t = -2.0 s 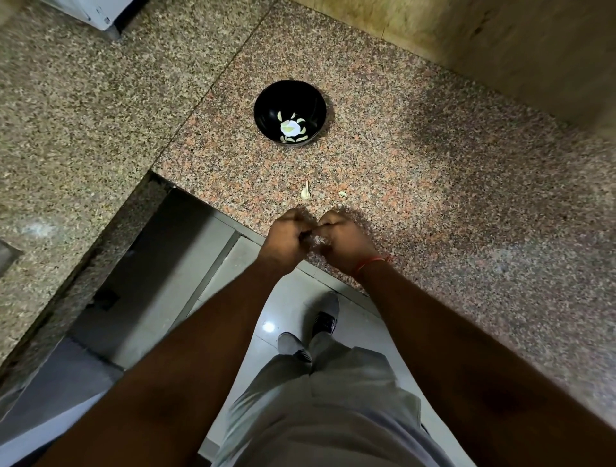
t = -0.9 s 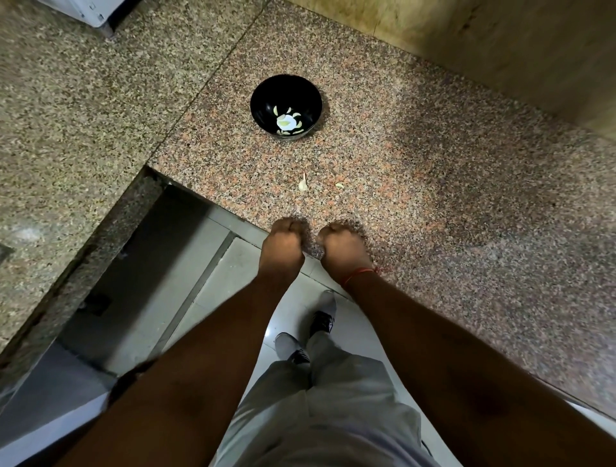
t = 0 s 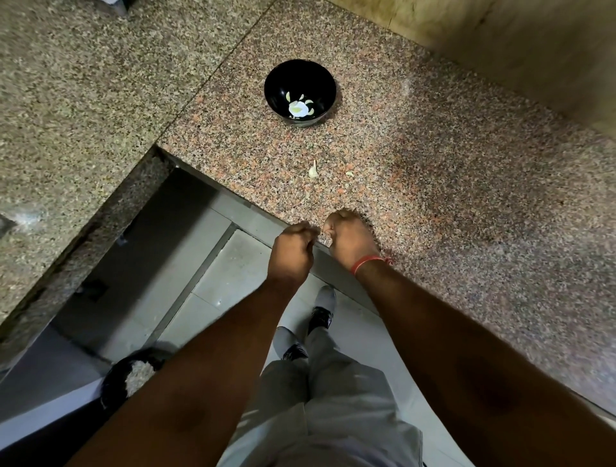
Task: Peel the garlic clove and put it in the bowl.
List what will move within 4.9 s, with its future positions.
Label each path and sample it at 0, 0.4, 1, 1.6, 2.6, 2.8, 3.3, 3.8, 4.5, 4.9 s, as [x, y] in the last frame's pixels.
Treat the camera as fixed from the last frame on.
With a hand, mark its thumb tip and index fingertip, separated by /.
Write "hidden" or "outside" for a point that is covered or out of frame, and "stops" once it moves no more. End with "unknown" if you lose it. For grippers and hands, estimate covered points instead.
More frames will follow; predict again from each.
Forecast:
small peeled garlic clove: [349, 173] [349, 173] hidden hidden hidden hidden hidden hidden hidden [315, 114]
bunch of garlic skin scraps: [319, 232] [259, 272] [164, 335] [108, 409] [117, 413] hidden hidden hidden hidden hidden
left hand: [305, 241]/[316, 234] [278, 267]/[287, 263] [156, 340]/[154, 336] [109, 416]/[104, 413] [98, 431]/[102, 419] [90, 426]/[99, 411] [82, 385]/[91, 373] [201, 244]/[202, 234] [308, 194]/[312, 162] [295, 169]/[292, 161]
right hand: [341, 240]/[328, 233] [328, 255]/[314, 254] [169, 334]/[158, 330] [111, 402]/[102, 406] [125, 404]/[111, 403] [123, 409]/[108, 414] [111, 367]/[95, 363] [221, 245]/[200, 224] [356, 171]/[343, 168] [325, 116]/[314, 113]

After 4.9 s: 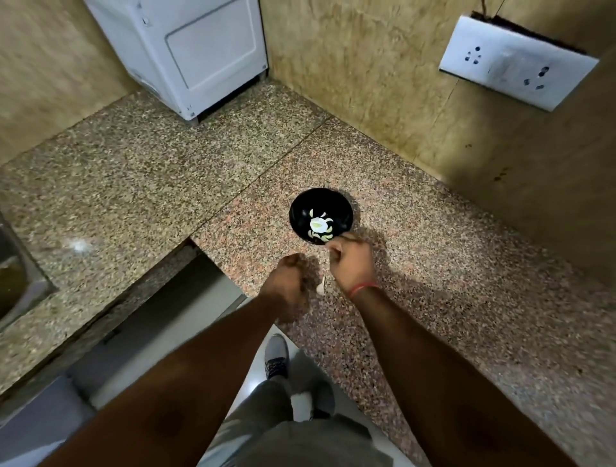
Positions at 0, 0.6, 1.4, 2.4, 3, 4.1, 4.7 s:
left hand: [303, 286]/[304, 274] [293, 279]/[299, 263] [323, 293]/[324, 289] [335, 286]/[326, 283] [329, 284]/[323, 284] [318, 292]/[320, 287] [327, 287]/[322, 285]
right hand: [336, 249]/[328, 244] [327, 261]/[319, 257] [319, 300]/[327, 291] [337, 282]/[333, 282] [334, 279]/[329, 281] [328, 287]/[326, 288] [329, 285]/[325, 284]

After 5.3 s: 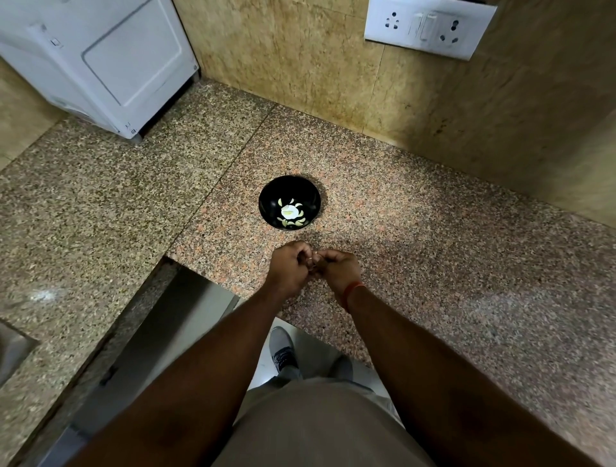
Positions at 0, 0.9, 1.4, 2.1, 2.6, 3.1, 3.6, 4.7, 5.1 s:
garlic clove with skin: [312, 260] [289, 257] [300, 270] [333, 312] [335, 309] [335, 307] [334, 306] [335, 309] [342, 301]
left hand: [310, 263]/[310, 262] [286, 256]/[288, 255] [298, 279]/[301, 273] [324, 311]/[329, 312] [327, 312]/[326, 317] [325, 312]/[327, 316] [323, 309]/[328, 314] [329, 309]/[332, 310] [338, 299]/[340, 302]
right hand: [316, 261]/[311, 260] [318, 265]/[316, 261] [318, 269]/[324, 262] [345, 313]/[339, 313] [344, 310]/[343, 314] [344, 309]/[340, 311] [346, 308]/[340, 312] [342, 312]/[341, 308] [349, 306]/[346, 297]

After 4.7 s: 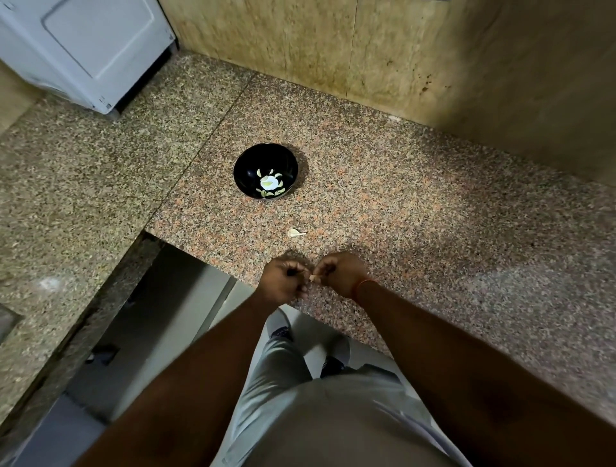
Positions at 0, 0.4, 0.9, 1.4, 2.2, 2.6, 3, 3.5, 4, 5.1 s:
garlic clove with skin: [312, 277] [319, 269] [321, 266] [320, 259] [324, 256] [323, 258] [323, 258] [313, 253] [315, 252] [320, 255]
left hand: [305, 277]/[309, 278] [315, 267]/[317, 270] [313, 266]/[317, 270] [311, 266]/[312, 261] [318, 259]/[320, 263] [319, 264]/[320, 263] [321, 262]/[322, 262] [310, 251]/[313, 253] [312, 255]/[311, 255] [316, 262]/[317, 261]
right hand: [320, 281]/[319, 277] [326, 273]/[323, 266] [327, 270]/[326, 262] [328, 261]/[326, 258] [327, 262]/[327, 257] [327, 265]/[328, 259] [328, 262]/[326, 259] [338, 262]/[330, 267] [319, 262]/[319, 254] [324, 261]/[323, 254]

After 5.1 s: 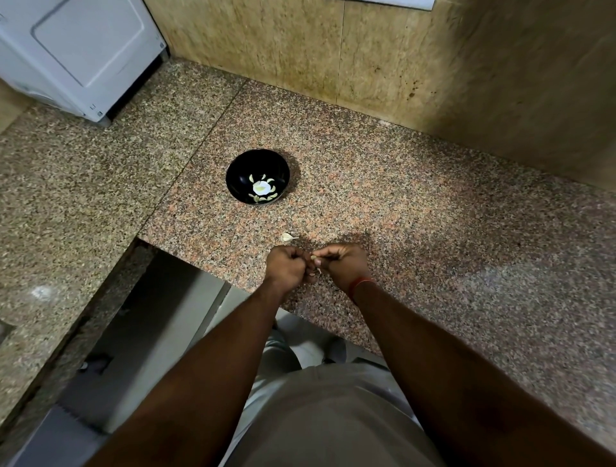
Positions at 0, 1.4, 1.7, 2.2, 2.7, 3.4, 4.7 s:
garlic clove with skin: [313, 258] [316, 259] [316, 254] [321, 254] [326, 250] [325, 252] [323, 255]
left hand: [308, 266]/[309, 265] [308, 268]/[310, 267] [311, 263]/[315, 263] [304, 262]/[314, 267] [314, 265]/[318, 260] [315, 260]/[318, 262] [319, 259]/[320, 256]
right hand: [317, 265]/[316, 257] [322, 266]/[319, 260] [321, 259]/[317, 254] [325, 259]/[321, 251] [331, 258]/[330, 249] [332, 257]/[329, 254] [329, 260]/[325, 252]

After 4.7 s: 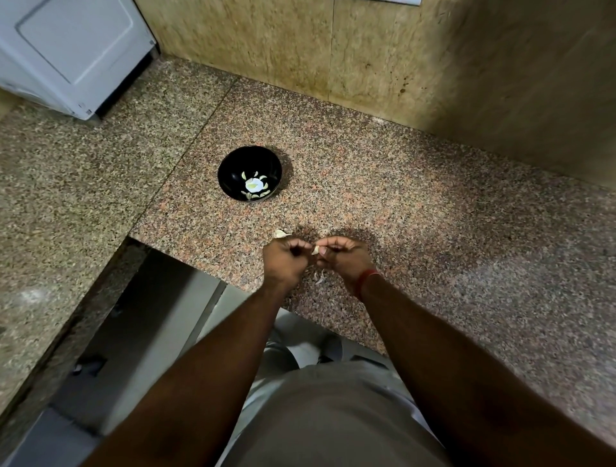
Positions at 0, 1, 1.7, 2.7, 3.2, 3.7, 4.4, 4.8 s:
garlic clove with skin: [316, 250] [316, 242] [319, 242] [320, 236] [319, 245] stops
left hand: [312, 255]/[312, 251] [307, 249]/[312, 246] [314, 246]/[308, 247] [299, 250]/[301, 253] [314, 250]/[312, 246] stops
right hand: [322, 256]/[318, 248] [319, 248]/[318, 241] [323, 248]/[322, 240] [325, 243]/[326, 235] [323, 252]/[320, 244] [322, 256]/[321, 244] [328, 253]/[323, 244] [329, 251]/[323, 241]

